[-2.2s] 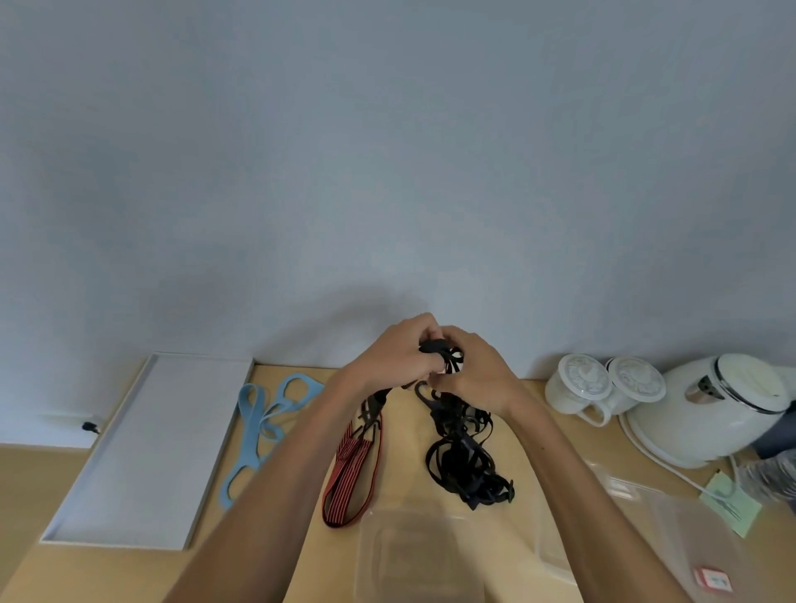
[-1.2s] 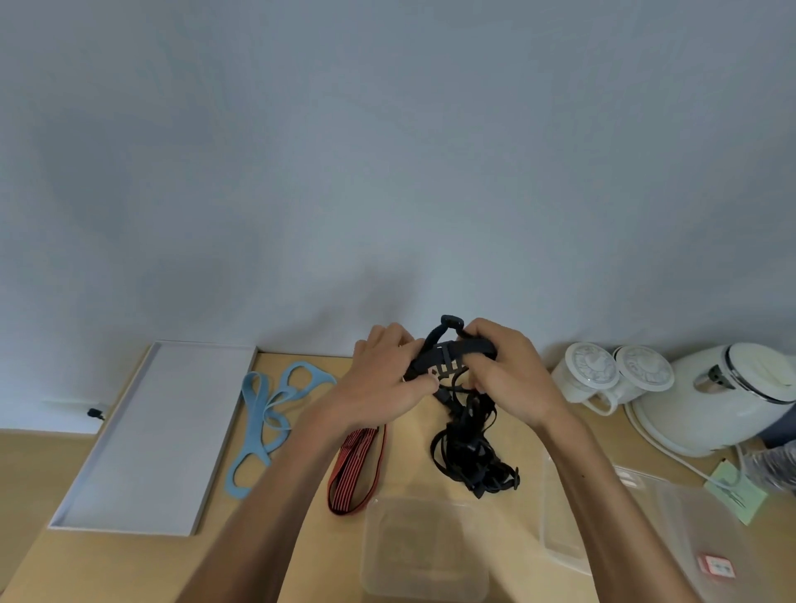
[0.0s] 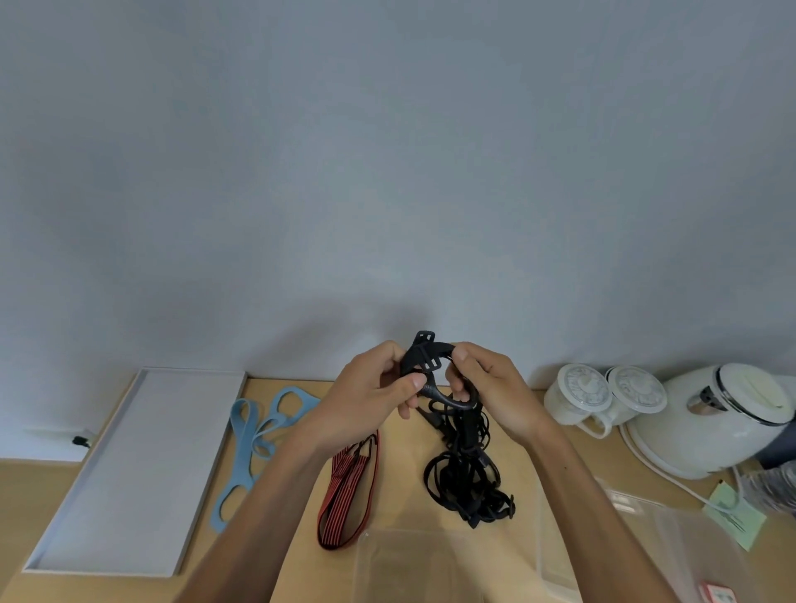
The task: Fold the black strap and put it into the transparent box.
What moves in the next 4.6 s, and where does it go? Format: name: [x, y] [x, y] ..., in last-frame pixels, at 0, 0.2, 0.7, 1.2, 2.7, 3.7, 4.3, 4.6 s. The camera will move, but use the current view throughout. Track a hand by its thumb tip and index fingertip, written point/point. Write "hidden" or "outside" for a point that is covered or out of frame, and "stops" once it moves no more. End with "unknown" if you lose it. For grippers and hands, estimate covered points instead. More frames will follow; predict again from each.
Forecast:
black strap with hooks: [430, 361] [434, 360] [405, 360] [440, 379] [432, 333] [422, 331] [430, 357] [432, 357]
left hand: [421, 375]/[417, 378] [419, 365]/[418, 367] [384, 350]/[384, 350] [418, 395]/[417, 392] [398, 329]/[399, 331] [398, 338]/[396, 339] [421, 363]/[425, 350] [422, 368]/[420, 358]
right hand: [452, 346]/[445, 379] [445, 355]/[439, 385] [420, 407]/[421, 410] [439, 377]/[422, 350] [425, 389]/[419, 387] [427, 374]/[428, 402] [436, 364]/[447, 361] [456, 384]/[436, 376]

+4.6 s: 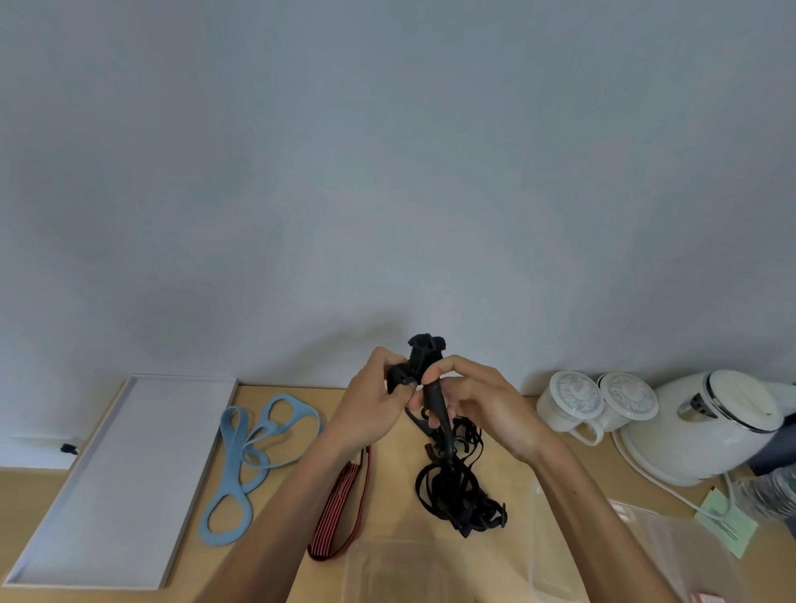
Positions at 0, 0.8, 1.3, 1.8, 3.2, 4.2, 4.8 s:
black strap with hooks: [422, 366] [440, 358] [433, 365] [426, 373] [400, 367] [435, 372] [421, 382]
left hand: [412, 377]/[410, 366] [426, 380]/[413, 370] [428, 369]/[430, 352] [430, 372]/[427, 354] [386, 369]/[387, 363] [426, 384]/[433, 369] [429, 393]/[423, 378]
right hand: [445, 394]/[425, 386] [430, 375]/[431, 366] [444, 379]/[441, 368] [444, 375]/[439, 374] [434, 386]/[432, 396] [437, 382]/[426, 384] [435, 394]/[430, 395]

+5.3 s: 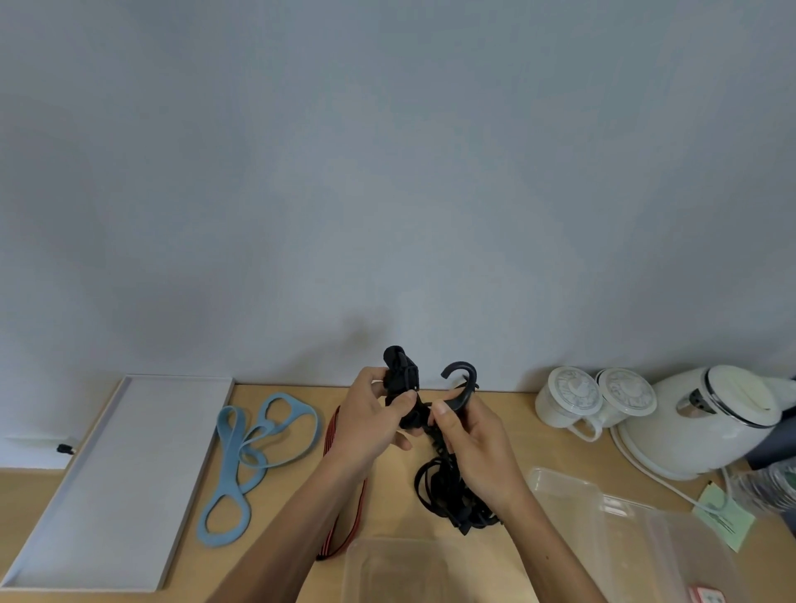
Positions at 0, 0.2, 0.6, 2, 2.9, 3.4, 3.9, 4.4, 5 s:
black strap with hooks: [408, 388] [414, 394] [426, 392] [426, 397] [410, 400] [411, 420] [396, 482] [377, 573] [375, 582]
left hand: [411, 390]/[400, 376] [422, 401]/[408, 386] [424, 410]/[415, 403] [421, 392]/[423, 379] [404, 385]/[416, 379] [403, 407]/[415, 408] [391, 480]/[400, 464] [360, 576]/[373, 573] [355, 581]/[362, 569]
right hand: [435, 399]/[431, 412] [433, 403]/[428, 410] [423, 397]/[425, 382] [432, 398]/[430, 378] [419, 406]/[410, 405] [416, 428]/[412, 437] [399, 500]/[399, 454] [366, 598]/[369, 571] outside/[374, 552]

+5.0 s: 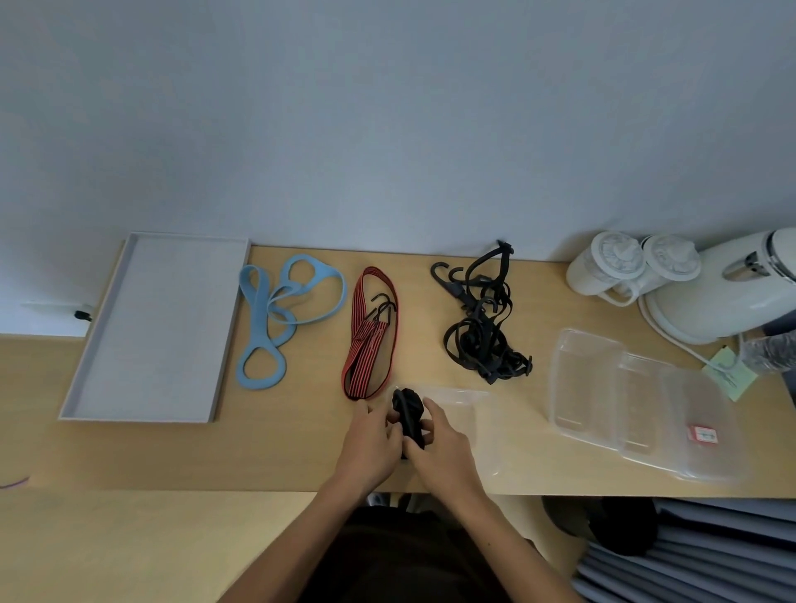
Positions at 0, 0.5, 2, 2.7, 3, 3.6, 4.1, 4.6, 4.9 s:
black strap with hooks: [479, 286] [479, 286] [479, 286] [476, 287] [473, 298] [487, 274] [487, 236] [496, 221] [478, 210]
tangled black strap bundle: [485, 349] [485, 349] [485, 349] [485, 349] [485, 349] [485, 349] [485, 349] [549, 308] [539, 319]
left hand: [396, 415]/[402, 407] [395, 416]/[402, 417] [433, 350]/[438, 349] [447, 316]/[448, 309] [450, 307]/[453, 291] [468, 258]/[478, 239] [463, 224]/[475, 204] [472, 230]/[462, 232] [484, 196]/[479, 205]
right hand: [405, 431]/[414, 393] [403, 424]/[416, 394] [474, 352]/[467, 341] [468, 311]/[477, 294] [473, 319]/[478, 303] [483, 278]/[484, 268] [504, 278]/[502, 280] [552, 221]/[524, 230] [518, 268]/[516, 250]

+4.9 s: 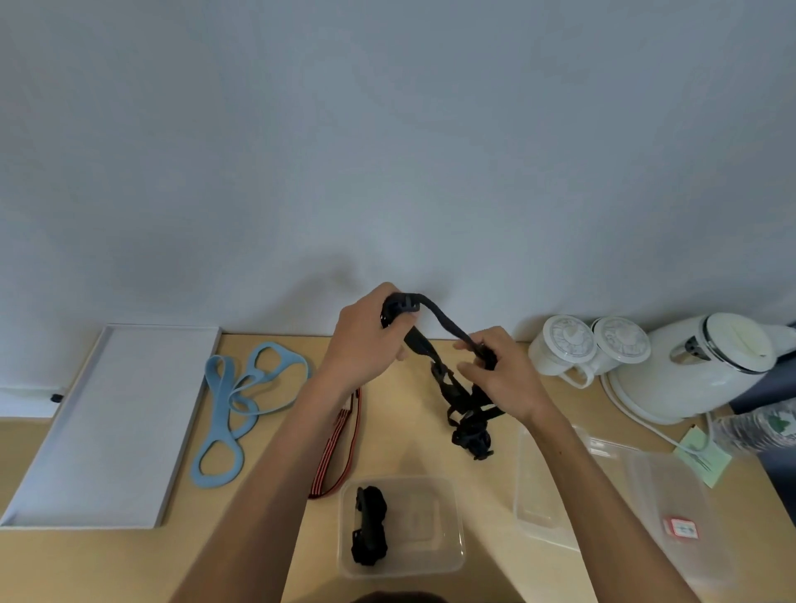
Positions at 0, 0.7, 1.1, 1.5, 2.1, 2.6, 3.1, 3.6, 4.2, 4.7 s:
black strap with hooks: [417, 311] [415, 360] [403, 387] [420, 373] [394, 340] [394, 319] [409, 304] [417, 307] [392, 293] [416, 332]
tangled black strap bundle: [471, 420] [462, 414] [491, 392] [464, 397] [466, 412] stops
left hand: [412, 304]/[409, 312] [404, 345]/[398, 358] [385, 338]/[374, 350] [395, 367]/[407, 354] [358, 344]/[374, 332] [365, 320]/[365, 330] [402, 323]/[392, 327] [403, 317]/[400, 312] [379, 282]/[373, 277] [388, 338]/[402, 326]
right hand: [460, 363]/[455, 346] [462, 360]/[465, 335] [540, 325]/[533, 326] [483, 355]/[479, 327] [382, 365]/[396, 353] [418, 328]/[421, 330] [431, 305]/[404, 292] [435, 274]/[420, 332] [398, 353]/[399, 342] [444, 333]/[405, 321]

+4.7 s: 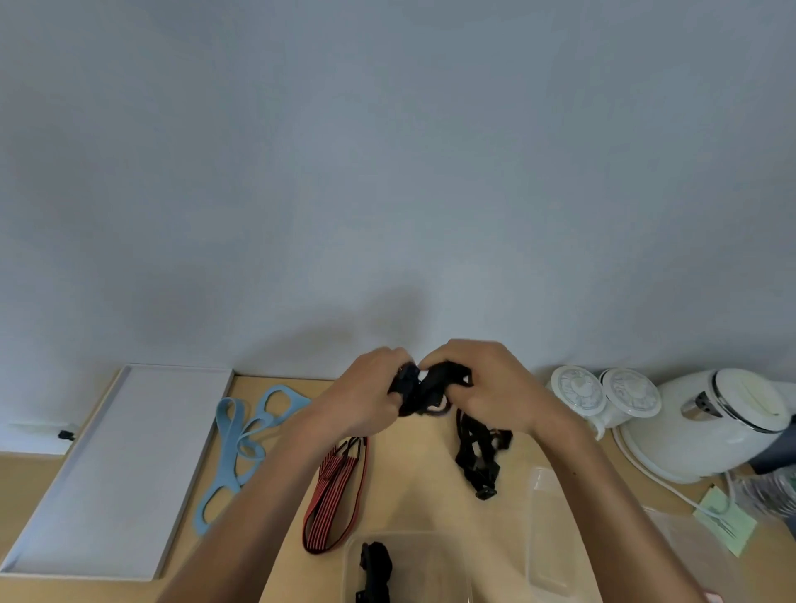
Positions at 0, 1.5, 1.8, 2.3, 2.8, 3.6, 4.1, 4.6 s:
black strap with hooks: [427, 385] [419, 354] [399, 338] [442, 390] [402, 341] [422, 342] [420, 358] [425, 367]
left hand: [399, 389]/[412, 377] [406, 364]/[411, 346] [370, 332]/[375, 317] [419, 391]/[427, 376] [378, 351]/[384, 342] [414, 364]/[408, 343] [423, 359]/[418, 343] [428, 366]/[432, 340]
right hand: [453, 386]/[416, 373] [428, 379]/[432, 409] [403, 415]/[410, 432] [447, 360]/[430, 359] [400, 367]/[402, 384] [430, 354]/[420, 347] [438, 369]/[426, 359] [432, 381]/[431, 373]

